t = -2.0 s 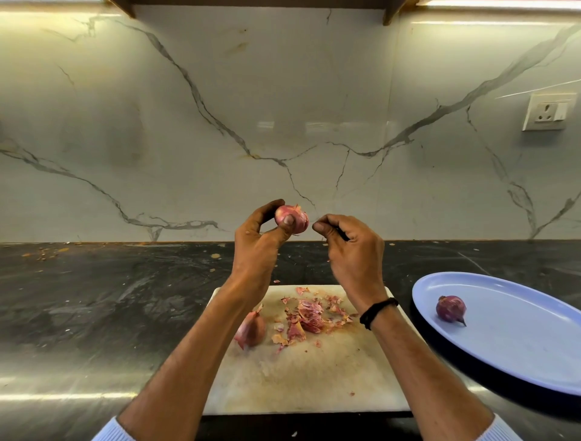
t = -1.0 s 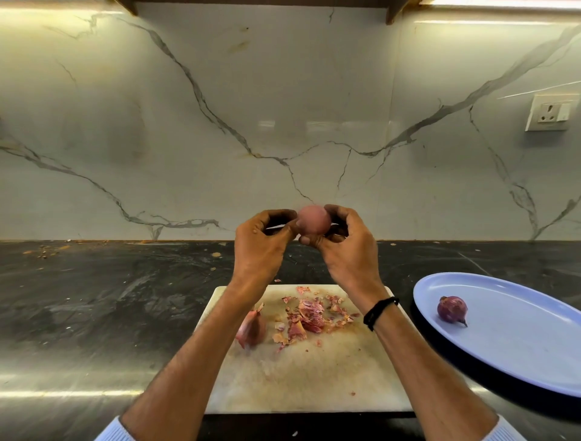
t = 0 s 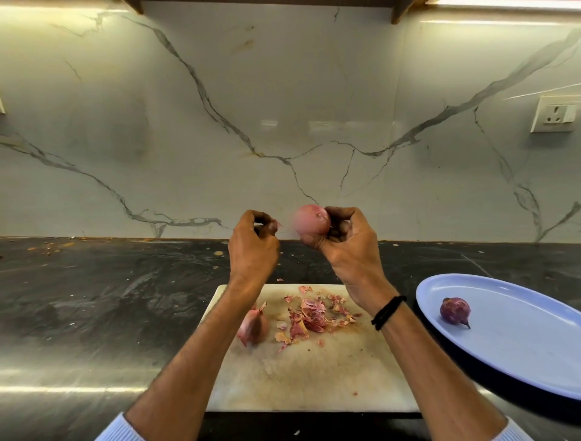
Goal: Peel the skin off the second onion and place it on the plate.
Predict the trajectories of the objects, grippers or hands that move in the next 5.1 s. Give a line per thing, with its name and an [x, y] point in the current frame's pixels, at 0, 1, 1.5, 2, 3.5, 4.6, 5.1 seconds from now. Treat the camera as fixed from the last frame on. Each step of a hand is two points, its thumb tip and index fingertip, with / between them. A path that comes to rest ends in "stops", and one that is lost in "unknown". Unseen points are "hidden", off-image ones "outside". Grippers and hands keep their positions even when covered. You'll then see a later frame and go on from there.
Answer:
left hand: [271, 224]/[271, 215] [299, 221]/[297, 214] [299, 227]/[296, 220] [306, 233]/[297, 232] [311, 216]/[309, 197] [305, 218]/[311, 205] [306, 220]/[308, 206]
right hand: [302, 241]/[325, 211] [302, 235]/[333, 210] [302, 242]/[327, 212] [302, 248]/[324, 215] [336, 214]/[315, 219] [309, 245]/[319, 225] [314, 233]/[322, 208]

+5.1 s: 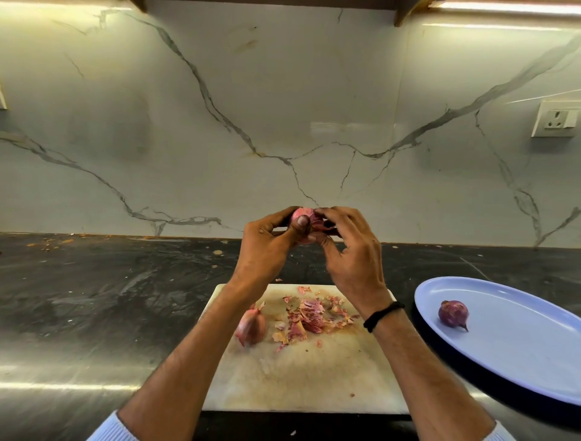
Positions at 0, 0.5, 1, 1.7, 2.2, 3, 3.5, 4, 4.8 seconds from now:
small red onion: [306, 224] [307, 226] [307, 223] [307, 227] [312, 237] [325, 233] [316, 236] [323, 234] [312, 226]
large pink piece of onion skin: hidden hidden hidden hidden hidden [296, 237] [294, 239] [299, 239] [281, 302]
left hand: [307, 220]/[308, 207] [303, 216]/[309, 207] [301, 218]/[307, 206] [292, 220]/[293, 210] [294, 228]/[293, 217] [308, 237]/[306, 223] [292, 233]/[302, 233] [282, 235]/[292, 232] [297, 224]/[302, 212]
right hand: [314, 234]/[322, 209] [305, 246]/[322, 217] [309, 243]/[324, 225] [298, 251]/[313, 203] [294, 261]/[311, 215] [302, 247]/[327, 213] [301, 255]/[316, 214] [301, 247]/[317, 214] [308, 237]/[324, 208]

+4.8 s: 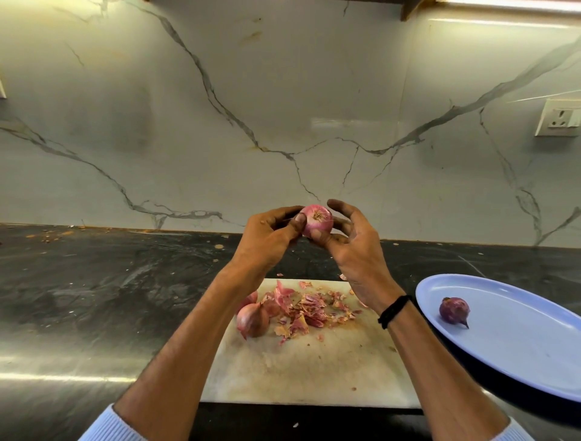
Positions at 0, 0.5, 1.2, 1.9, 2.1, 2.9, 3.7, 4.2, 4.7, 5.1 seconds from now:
small red onion: [316, 221] [315, 224] [326, 231] [325, 235] [321, 229] [326, 238] [319, 218] [319, 219] [319, 223] [312, 221]
left hand: [301, 218]/[306, 206] [309, 222]/[315, 208] [321, 239]/[320, 214] [323, 242]/[322, 218] [317, 235]/[320, 215] [322, 239]/[328, 223] [295, 207]/[309, 224] [303, 214]/[308, 210] [314, 234]/[321, 209] [316, 239]/[310, 204]
right hand: [312, 232]/[327, 202] [325, 226]/[321, 212] [352, 224]/[341, 211] [347, 216]/[345, 218] [353, 226]/[349, 211] [345, 218]/[340, 221] [324, 219]/[325, 208] [335, 219]/[328, 214] [338, 215]/[339, 209] [327, 221]/[329, 211]

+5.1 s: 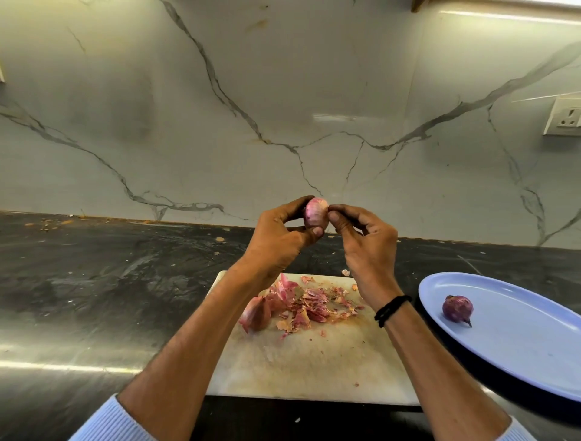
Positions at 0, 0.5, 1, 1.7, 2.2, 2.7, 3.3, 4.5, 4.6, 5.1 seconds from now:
left hand: [321, 233]/[316, 197] [325, 240]/[315, 195] [320, 230]/[310, 194] [328, 241]/[327, 204] [312, 235]/[326, 198] [292, 197]/[311, 204] [297, 195]/[317, 207] [297, 197]/[315, 209] [298, 197]/[315, 209] [303, 200]/[315, 211]
right hand: [332, 215]/[335, 205] [333, 219]/[332, 213] [336, 216]/[338, 207] [346, 218]/[339, 215] [357, 228]/[344, 217] [322, 234]/[328, 202] [305, 239]/[321, 211] [307, 236]/[326, 218] [305, 236]/[324, 207] [305, 238]/[321, 215]

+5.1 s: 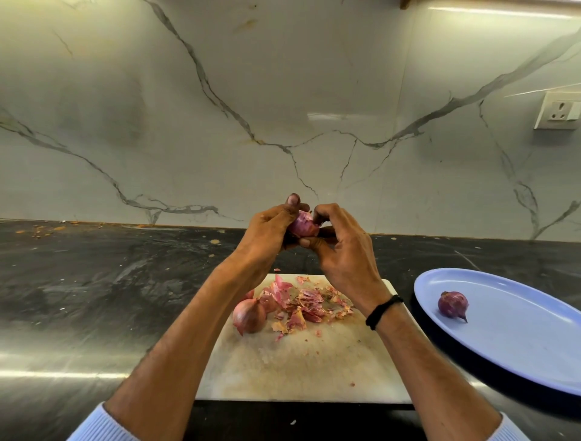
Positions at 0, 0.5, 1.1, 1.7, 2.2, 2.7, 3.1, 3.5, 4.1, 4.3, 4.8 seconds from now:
small red onion: [304, 225] [302, 219] [305, 228] [293, 221] [294, 226] [295, 223] [293, 214] [299, 214] [305, 223] [304, 222] [301, 219]
left hand: [295, 201]/[308, 211] [294, 195]/[309, 219] [302, 196]/[308, 232] [283, 190]/[297, 231] [294, 196]/[295, 232] [284, 190]/[296, 230] [280, 189]/[296, 212] [292, 194]/[303, 208] [302, 201]/[306, 209] [300, 200]/[304, 212] [294, 196]/[301, 211]
right hand: [298, 239]/[313, 214] [305, 229]/[319, 208] [320, 220]/[319, 218] [304, 228]/[311, 205] [304, 234]/[311, 225] [308, 232]/[313, 225] [319, 234]/[311, 224] [303, 233]/[322, 210] [309, 233]/[322, 219] [308, 233]/[321, 220] [317, 224]/[321, 216]

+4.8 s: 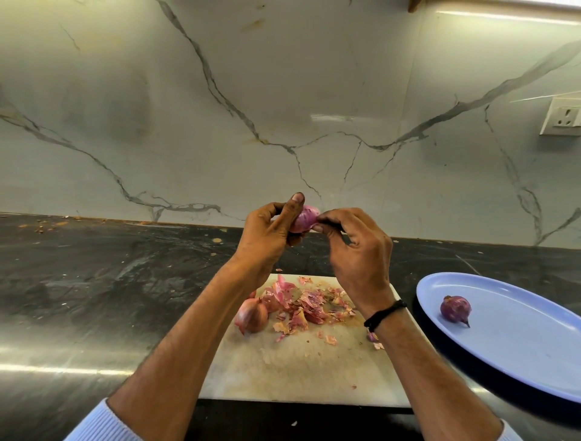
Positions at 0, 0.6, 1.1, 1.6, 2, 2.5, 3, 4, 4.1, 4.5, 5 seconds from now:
left hand: [299, 197]/[306, 211] [294, 194]/[306, 210] [306, 201]/[320, 206] [302, 201]/[317, 214] [296, 195]/[315, 216] [287, 192]/[308, 212] [305, 195]/[312, 211] [295, 201]/[300, 210] [295, 200]/[299, 208] stops
right hand: [321, 225]/[326, 217] [337, 228]/[335, 206] [330, 217]/[333, 207] [338, 221]/[337, 204] [325, 220]/[327, 208] [341, 221]/[339, 215] [306, 234]/[320, 206] [315, 234]/[322, 219] [316, 232]/[322, 224] [311, 231]/[323, 209] [315, 233]/[321, 226]

